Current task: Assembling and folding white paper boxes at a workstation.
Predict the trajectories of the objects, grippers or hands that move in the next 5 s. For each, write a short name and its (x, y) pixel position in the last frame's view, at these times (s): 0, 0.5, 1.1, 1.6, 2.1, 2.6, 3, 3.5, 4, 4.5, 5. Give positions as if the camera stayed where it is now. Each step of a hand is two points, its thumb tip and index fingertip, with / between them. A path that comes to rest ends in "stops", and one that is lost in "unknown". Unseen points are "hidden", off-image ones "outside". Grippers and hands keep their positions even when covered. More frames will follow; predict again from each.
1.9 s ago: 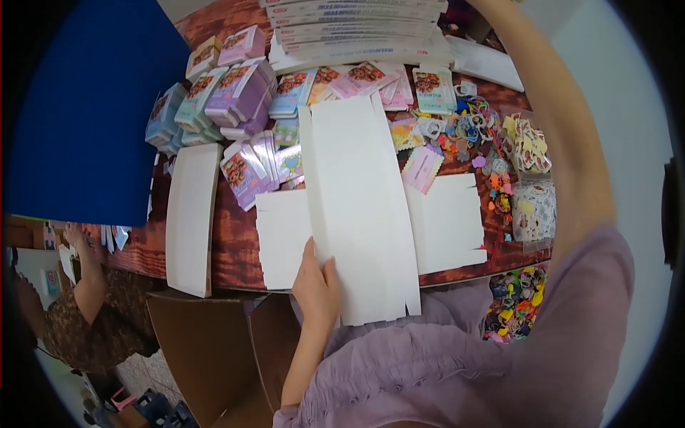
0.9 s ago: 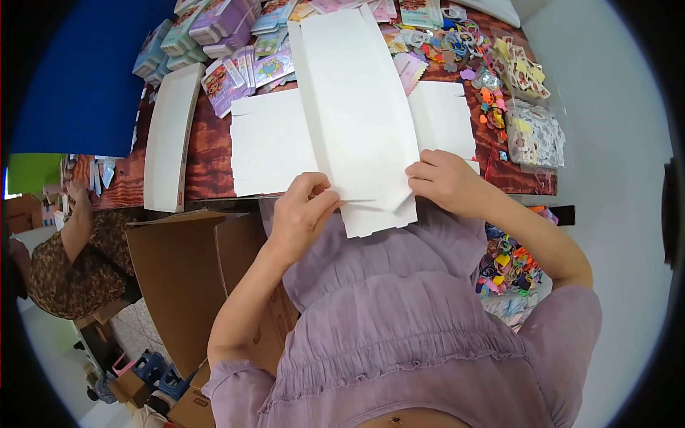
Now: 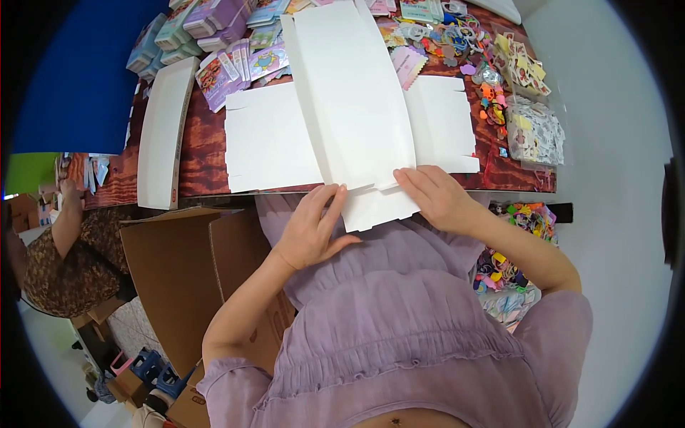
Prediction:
white paper box tray: (350, 102) (347, 101) (343, 98) (346, 101) (310, 99) (334, 87) (351, 78) (321, 76) (320, 69) (350, 64) (369, 130)
left hand: (340, 225)/(347, 188) (342, 205)/(349, 192) (346, 202)/(346, 194) (347, 205)/(346, 202) (324, 180)/(330, 177) (323, 174)/(327, 167) (331, 172)/(334, 166) (318, 162)/(325, 154) (313, 159)/(323, 152) (303, 146)/(311, 146) (263, 107)/(269, 104)
right hand: (416, 201)/(398, 171) (401, 192)/(396, 176) (393, 190)/(397, 176) (392, 194)/(391, 195) (387, 205)/(383, 200) (387, 192)/(380, 188) (391, 184)/(380, 177) (356, 197)/(347, 187) (355, 198)/(345, 194) (363, 192)/(351, 173) (424, 45)/(413, 26)

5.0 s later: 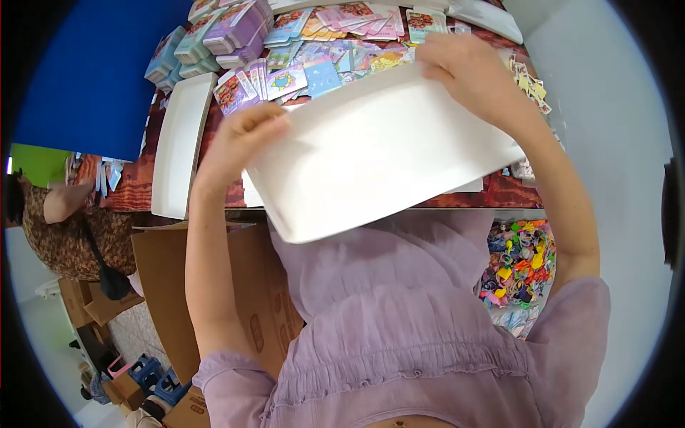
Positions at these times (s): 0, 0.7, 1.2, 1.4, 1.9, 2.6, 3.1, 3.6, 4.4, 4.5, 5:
white paper box tray: (380, 150) (403, 119) (424, 114) (395, 138) (372, 138) (371, 137) (363, 124) (371, 124) (366, 122) (368, 123) (376, 121)
left hand: (282, 124)/(286, 122) (352, 190)/(369, 162) (337, 93)/(328, 82) (322, 97)/(314, 85) (354, 117)/(332, 92) (338, 222)/(341, 212) (356, 209)/(353, 204) (356, 213)/(357, 207) (355, 202)/(348, 195) (362, 213)/(362, 202) (364, 211)/(365, 209)
right hand: (433, 70)/(422, 51) (440, 107)/(440, 107) (455, 96)/(436, 74) (428, 133)/(410, 102) (383, 145)/(398, 110) (424, 224)/(419, 211) (417, 209)/(406, 191) (427, 216)/(401, 195) (400, 187)/(406, 182) (399, 187)/(405, 178) (406, 206)/(404, 203)

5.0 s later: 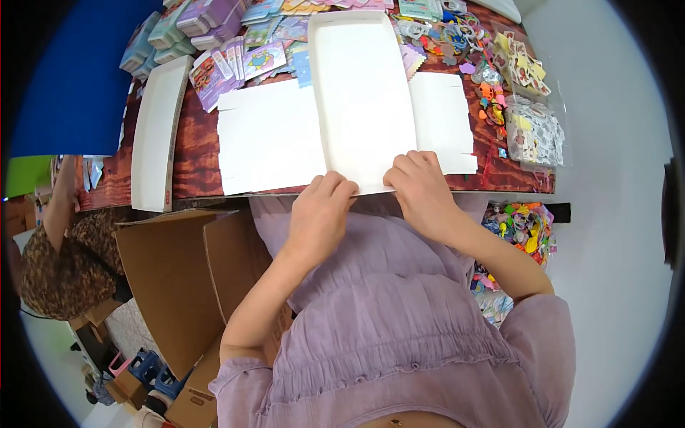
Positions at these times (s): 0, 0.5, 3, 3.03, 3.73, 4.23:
white paper box tray: (362, 100) (330, 106) (276, 14) (275, 5) hidden hidden
left hand: (351, 196)/(352, 193) (325, 182)/(299, 156) (302, 126)/(313, 113) (301, 118)/(311, 105) (290, 137)/(287, 126) (294, 140)/(292, 130)
right hand: (395, 189)/(393, 187) (396, 189)/(389, 189) (341, 185)/(336, 172) (342, 176)/(336, 162) unknown

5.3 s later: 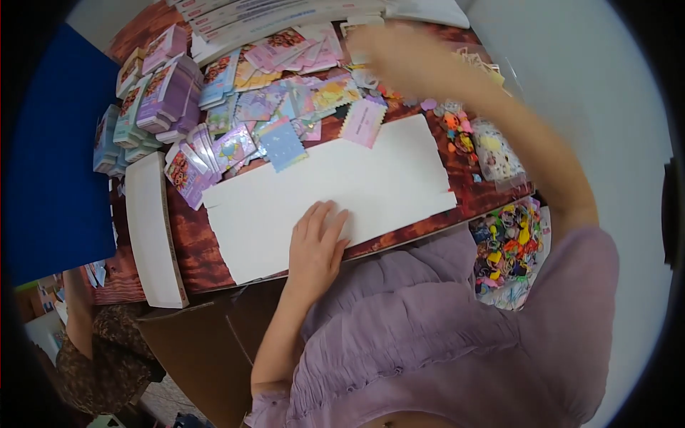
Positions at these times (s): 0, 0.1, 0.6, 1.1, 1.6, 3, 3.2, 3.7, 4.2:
flat white paper box blank: (330, 195) (330, 195) (334, 186) (333, 180) (327, 181) (334, 183) (330, 183) (325, 183) (325, 186)
left hand: (342, 238)/(344, 213) (340, 242)/(345, 213) (339, 239)/(340, 209) (332, 229)/(338, 208) (289, 217)/(299, 198) (321, 228)/(315, 225) (328, 227)/(321, 224) (359, 205)/(358, 178) (354, 203)/(356, 160)
right hand: (384, 56)/(375, 50) (402, 173)/(387, 161) (419, 210)/(397, 185) (419, 206)/(401, 185) (434, 162)/(423, 156) (394, 219)/(397, 211) (370, 221)/(379, 212) (362, 195)/(370, 192) (355, 185)/(340, 163)

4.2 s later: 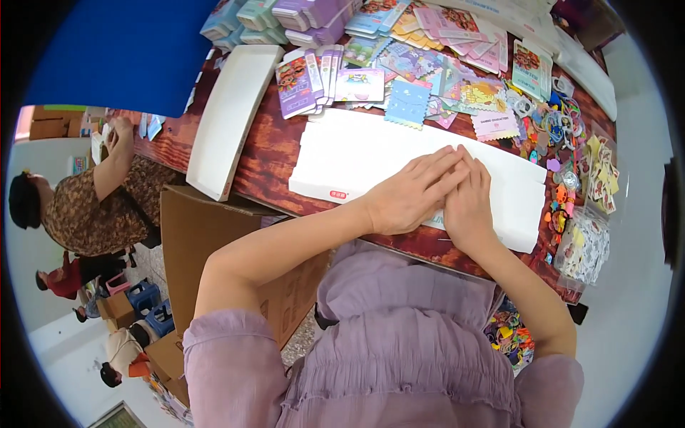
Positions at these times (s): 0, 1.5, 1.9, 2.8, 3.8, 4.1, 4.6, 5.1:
flat white paper box blank: (417, 173) (418, 174) (426, 168) (438, 168) (431, 187) (411, 230) (475, 279) (466, 197)
left hand: (436, 206)/(464, 170) (447, 171)/(441, 138) (412, 179)/(417, 147) (452, 183)/(454, 158) (411, 241)/(423, 232) (372, 254)/(382, 242) (412, 289)/(431, 250) (446, 143)/(446, 138)
right hand: (446, 190)/(446, 162) (445, 178)/(440, 150) (457, 175)/(445, 147) (468, 177)/(465, 152) (431, 239)/(440, 234) (392, 290)/(394, 279) (524, 222)/(524, 173) (467, 271)/(465, 258)

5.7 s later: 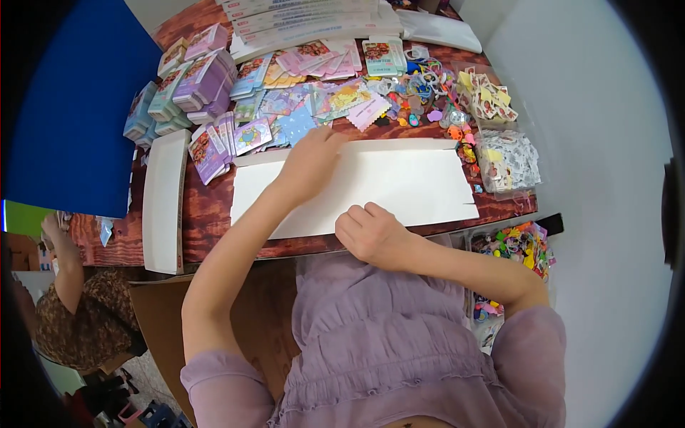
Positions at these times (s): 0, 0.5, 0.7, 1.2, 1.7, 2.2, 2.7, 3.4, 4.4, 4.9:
flat white paper box blank: (353, 187) (348, 188) (341, 196) (340, 193) (341, 188) (347, 187) (337, 183) stops
left hand: (338, 164)/(342, 153) (313, 229)/(322, 212) (304, 239)/(313, 225) (320, 231)/(319, 227) (361, 212)/(363, 189) (347, 200)/(348, 164) (300, 209)/(303, 181) (298, 207)/(298, 183) (299, 205)/(298, 180) (281, 216)/(282, 188)
right hand: (353, 238)/(354, 233) (355, 234)/(349, 220) (387, 232)/(380, 219) (378, 222)/(383, 213) (371, 217)/(372, 204) (354, 199)/(348, 183) (359, 187)/(347, 172) (337, 202)/(326, 188) (385, 180)/(381, 165) (383, 182)/(378, 166)

